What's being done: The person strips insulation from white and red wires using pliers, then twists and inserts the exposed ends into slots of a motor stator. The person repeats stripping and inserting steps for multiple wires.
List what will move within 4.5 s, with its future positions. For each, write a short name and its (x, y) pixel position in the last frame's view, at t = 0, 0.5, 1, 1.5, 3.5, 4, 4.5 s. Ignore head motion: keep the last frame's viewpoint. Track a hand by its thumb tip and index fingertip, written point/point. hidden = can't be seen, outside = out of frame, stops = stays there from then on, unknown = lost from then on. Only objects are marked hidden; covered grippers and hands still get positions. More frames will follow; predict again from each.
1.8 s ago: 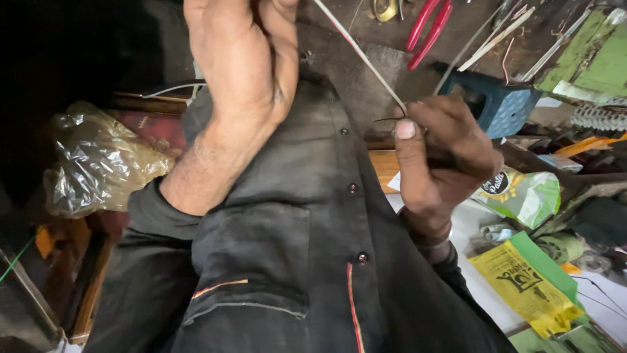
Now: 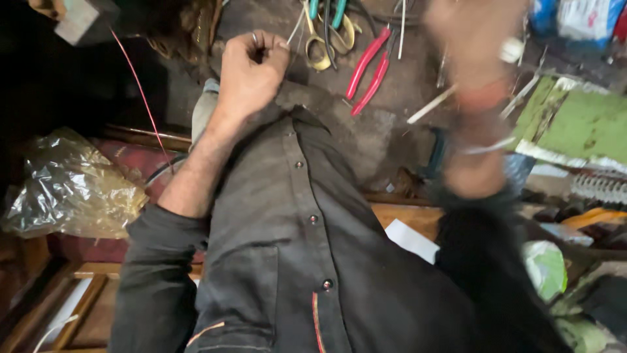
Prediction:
dark-handled cutting pliers: (345, 14) (352, 16) (360, 18) (326, 60) hidden hidden hidden
thin white insulation sleeve: (295, 27) (298, 20) (298, 17) (319, 19) hidden hidden hidden
thick cream insulation sleeve: hidden hidden hidden hidden (329, 113) (347, 110) (366, 107)
left hand: (285, 44)/(286, 53) (289, 25)/(291, 36) (289, 21)/(290, 30) (306, 30)/(297, 34) unknown

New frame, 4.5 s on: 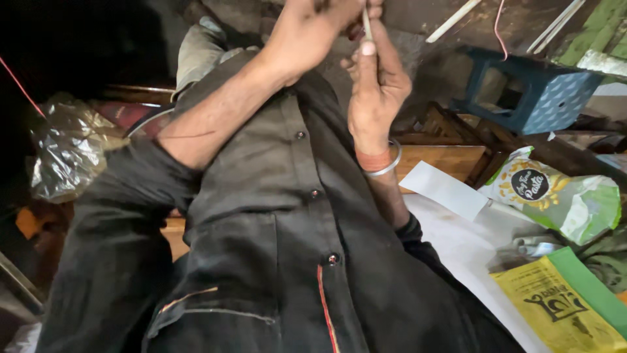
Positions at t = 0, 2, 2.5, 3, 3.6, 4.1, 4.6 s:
thick cream insulation sleeve: (367, 24) hidden outside outside outside outside outside
right hand: (362, 50)/(370, 23) outside unknown

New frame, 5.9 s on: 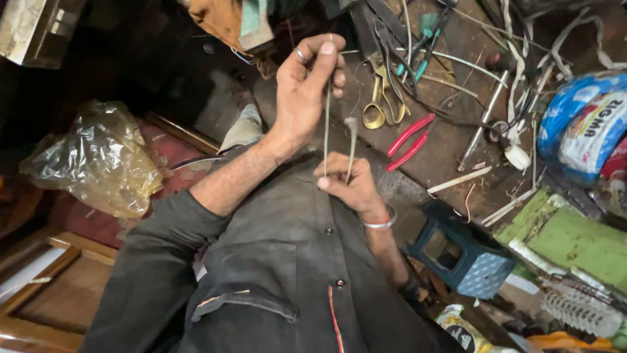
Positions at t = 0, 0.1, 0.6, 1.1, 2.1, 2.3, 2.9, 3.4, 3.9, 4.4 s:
thin white insulation sleeve: (327, 123) (337, 116) (457, 146) (473, 146) (576, 284) (565, 288) (560, 288) (557, 282) (567, 263) (531, 271)
thick cream insulation sleeve: (352, 145) (372, 154) (512, 149) (530, 160) (582, 341) (576, 342) (574, 345) (576, 346) (573, 315) (554, 332)
red enamelled copper wire: (291, 34) (291, 34) hidden hidden (518, 270) (518, 272) (516, 273) (517, 243) (479, 237) (446, 240)
left hand: (334, 49)/(345, 44) (336, 66)/(339, 53) (294, 130)/(305, 123) (264, 111)/(251, 96) (483, 244)/(512, 238) (475, 248)/(508, 243) (479, 247)/(508, 241) (465, 240)/(500, 220) (415, 214)/(445, 212) (409, 220)/(423, 219)
right hand: (324, 178)/(322, 176) (332, 183)/(330, 178) (433, 148)/(425, 135) (457, 154)/(455, 137) (514, 269)/(500, 241) (513, 272)/(500, 245) (509, 272)/(497, 248) (508, 247)/(502, 231) (524, 260)/(510, 237) (488, 271)/(472, 250)

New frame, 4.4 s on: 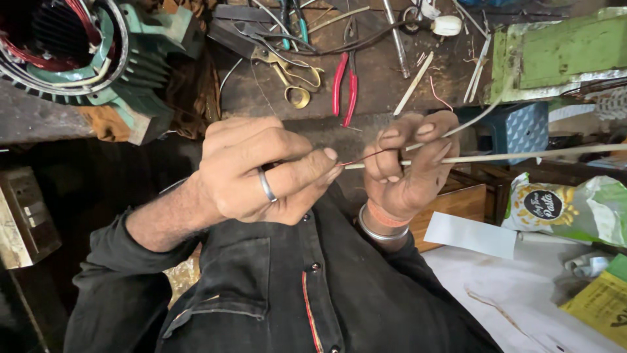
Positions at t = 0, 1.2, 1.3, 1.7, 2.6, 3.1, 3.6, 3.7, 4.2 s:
thin white insulation sleeve: (475, 121) (412, 84) (380, 80) (369, 63) (280, 91) (254, 85) (257, 105) (254, 119) (254, 104)
thick cream insulation sleeve: (524, 155) (443, 133) (410, 97) (382, 112) (310, 95) (281, 89) (401, 123) (438, 146) (440, 88)
red enamelled copper wire: (367, 157) (260, 112) (252, 108) (211, 99) (135, 73) (123, 76) (307, 118) (349, 127) (363, 86)
left hand: (336, 162)/(332, 156) (252, 113)/(239, 99) (253, 115)/(242, 100) (198, 107)/(180, 95) (131, 86)/(109, 74) (119, 83)/(97, 69) (124, 98)/(113, 85) (128, 91)/(115, 83) (130, 98)/(124, 90)
right hand: (444, 146)/(421, 140) (308, 112)/(312, 110) (293, 109)/(294, 103) (274, 103)/(276, 102) (207, 84)/(211, 84) (166, 85)/(167, 77) (331, 98)/(319, 76) (403, 113)/(377, 100) (384, 90)/(372, 82)

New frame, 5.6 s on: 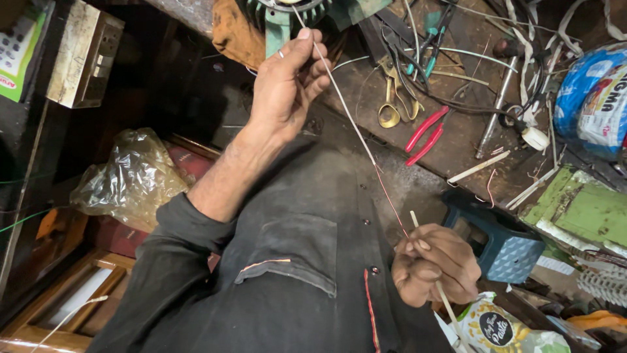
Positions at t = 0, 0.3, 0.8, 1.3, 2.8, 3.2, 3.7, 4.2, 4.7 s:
thin white insulation sleeve: (336, 88) (336, 89) (349, 68) (414, 92) (389, 103) (344, 56) (317, 38) (303, 37) (302, 36)
thick cream insulation sleeve: (443, 294) (444, 296) (511, 246) (472, 276) (564, 257) (572, 249) (499, 199) (459, 193) (447, 192)
red enamelled copper wire: (391, 201) (391, 199) (427, 181) (530, 199) (464, 218) (441, 174) (419, 136) hidden hidden
left hand: (301, 36)/(316, 39) (299, 34)/(313, 36) (401, 170)/(405, 148) (490, 201)/(517, 190) (438, 214)/(464, 205) (409, 162)/(430, 143) (381, 129)/(402, 110) (352, 124)/(384, 112) (354, 121)/(384, 110)
right hand: (433, 270)/(422, 256) (431, 274)/(420, 258) (482, 226)/(450, 220) (410, 231)/(383, 234) (523, 244)/(486, 219) (477, 205)/(471, 195) (421, 158)/(428, 154) (395, 146)/(410, 142) (394, 145)/(408, 141)

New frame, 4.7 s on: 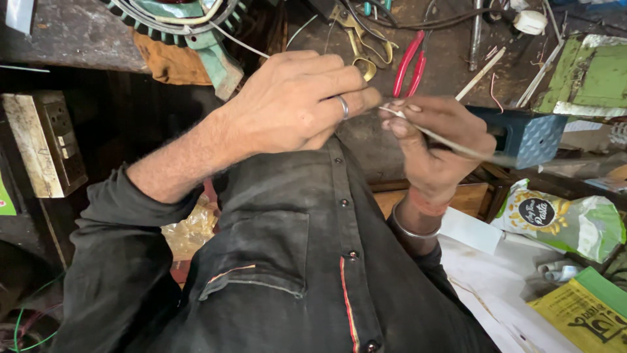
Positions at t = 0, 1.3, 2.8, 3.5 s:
thin white insulation sleeve: (255, 51) (229, 29) hidden hidden
thick cream insulation sleeve: (460, 148) (474, 105) (300, 74) (307, 73)
left hand: (342, 114)/(369, 93) (326, 85)/(330, 67) (282, 88)/(286, 59) (264, 45)/(274, 42)
right hand: (391, 118)/(404, 110) (359, 87)/(376, 75) (366, 146)/(384, 102) (479, 163)/(460, 148)

